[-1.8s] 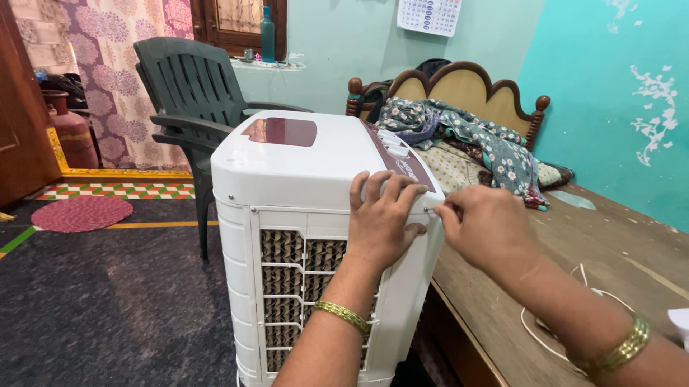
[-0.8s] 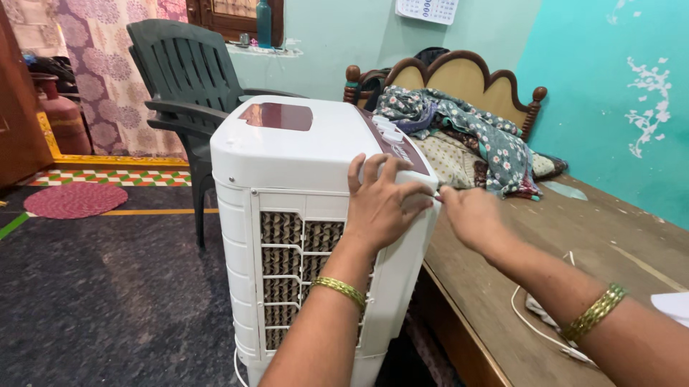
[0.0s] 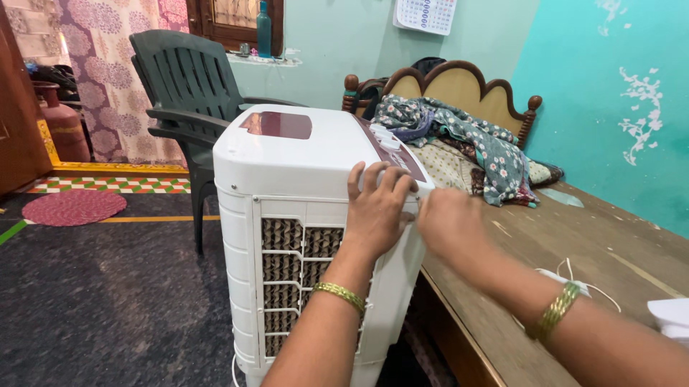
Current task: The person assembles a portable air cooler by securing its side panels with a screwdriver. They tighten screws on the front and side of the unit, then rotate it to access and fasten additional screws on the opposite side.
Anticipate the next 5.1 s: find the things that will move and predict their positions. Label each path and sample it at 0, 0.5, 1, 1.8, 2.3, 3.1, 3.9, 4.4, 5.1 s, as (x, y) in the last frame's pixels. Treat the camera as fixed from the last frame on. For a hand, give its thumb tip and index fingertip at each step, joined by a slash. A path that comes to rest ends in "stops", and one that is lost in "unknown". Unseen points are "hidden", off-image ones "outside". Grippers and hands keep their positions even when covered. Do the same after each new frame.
small purple-handled screwdriver: (429, 207) (434, 209) (439, 211) (434, 250) (446, 224) (427, 206) (420, 200) (411, 200) (416, 201)
left hand: (410, 216)/(413, 189) (395, 216)/(410, 182) (396, 225)/(415, 179) (387, 225)/(341, 155) (390, 220)/(383, 141) (374, 210)/(376, 151) (370, 204)/(374, 150) (390, 207)/(370, 147) (368, 207)/(370, 150)
right hand: (423, 195)/(434, 207) (432, 222)/(439, 222) (446, 208)/(437, 227) (441, 250)/(434, 247) (444, 230)/(445, 219) (426, 214)/(430, 202) (424, 199)/(426, 205) (417, 211)/(428, 217) (421, 204)/(424, 204)

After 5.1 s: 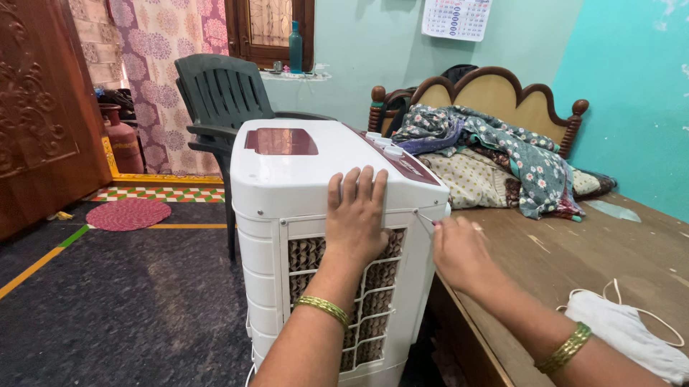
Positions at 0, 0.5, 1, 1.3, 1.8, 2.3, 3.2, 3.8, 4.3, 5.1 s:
small purple-handled screwdriver: (433, 223) (426, 222) (418, 222) (422, 223) (424, 222) (421, 218) (423, 216) (425, 212) stops
left hand: (380, 228)/(381, 171) (395, 229)/(384, 170) (415, 214)/(415, 220) (419, 210)/(417, 228) (422, 214)/(427, 220) (421, 213)/(423, 224) (391, 217)/(382, 160) (388, 215)/(380, 163) (381, 210)/(378, 162) (382, 213)/(377, 161)
right hand: (438, 226)/(441, 226) (427, 242)/(436, 240) (423, 219)/(425, 216) (425, 220)/(438, 218) (437, 231)/(442, 236) (432, 229)/(438, 231) (421, 224)/(432, 230) (428, 215)/(424, 226) (434, 218)/(434, 218) (420, 218)/(427, 218)

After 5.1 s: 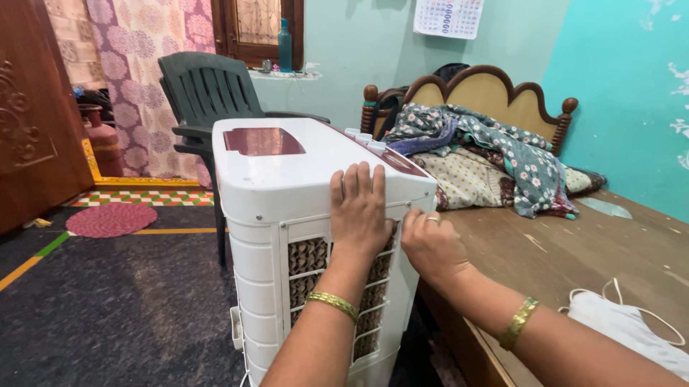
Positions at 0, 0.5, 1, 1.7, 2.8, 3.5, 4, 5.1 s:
right hand: (420, 221)/(426, 220) (423, 209)/(421, 221) (422, 211)/(427, 218) (429, 216)/(423, 228) (424, 212)/(422, 220) (430, 209)/(423, 226) (429, 219)/(429, 230) (420, 235)/(424, 230)

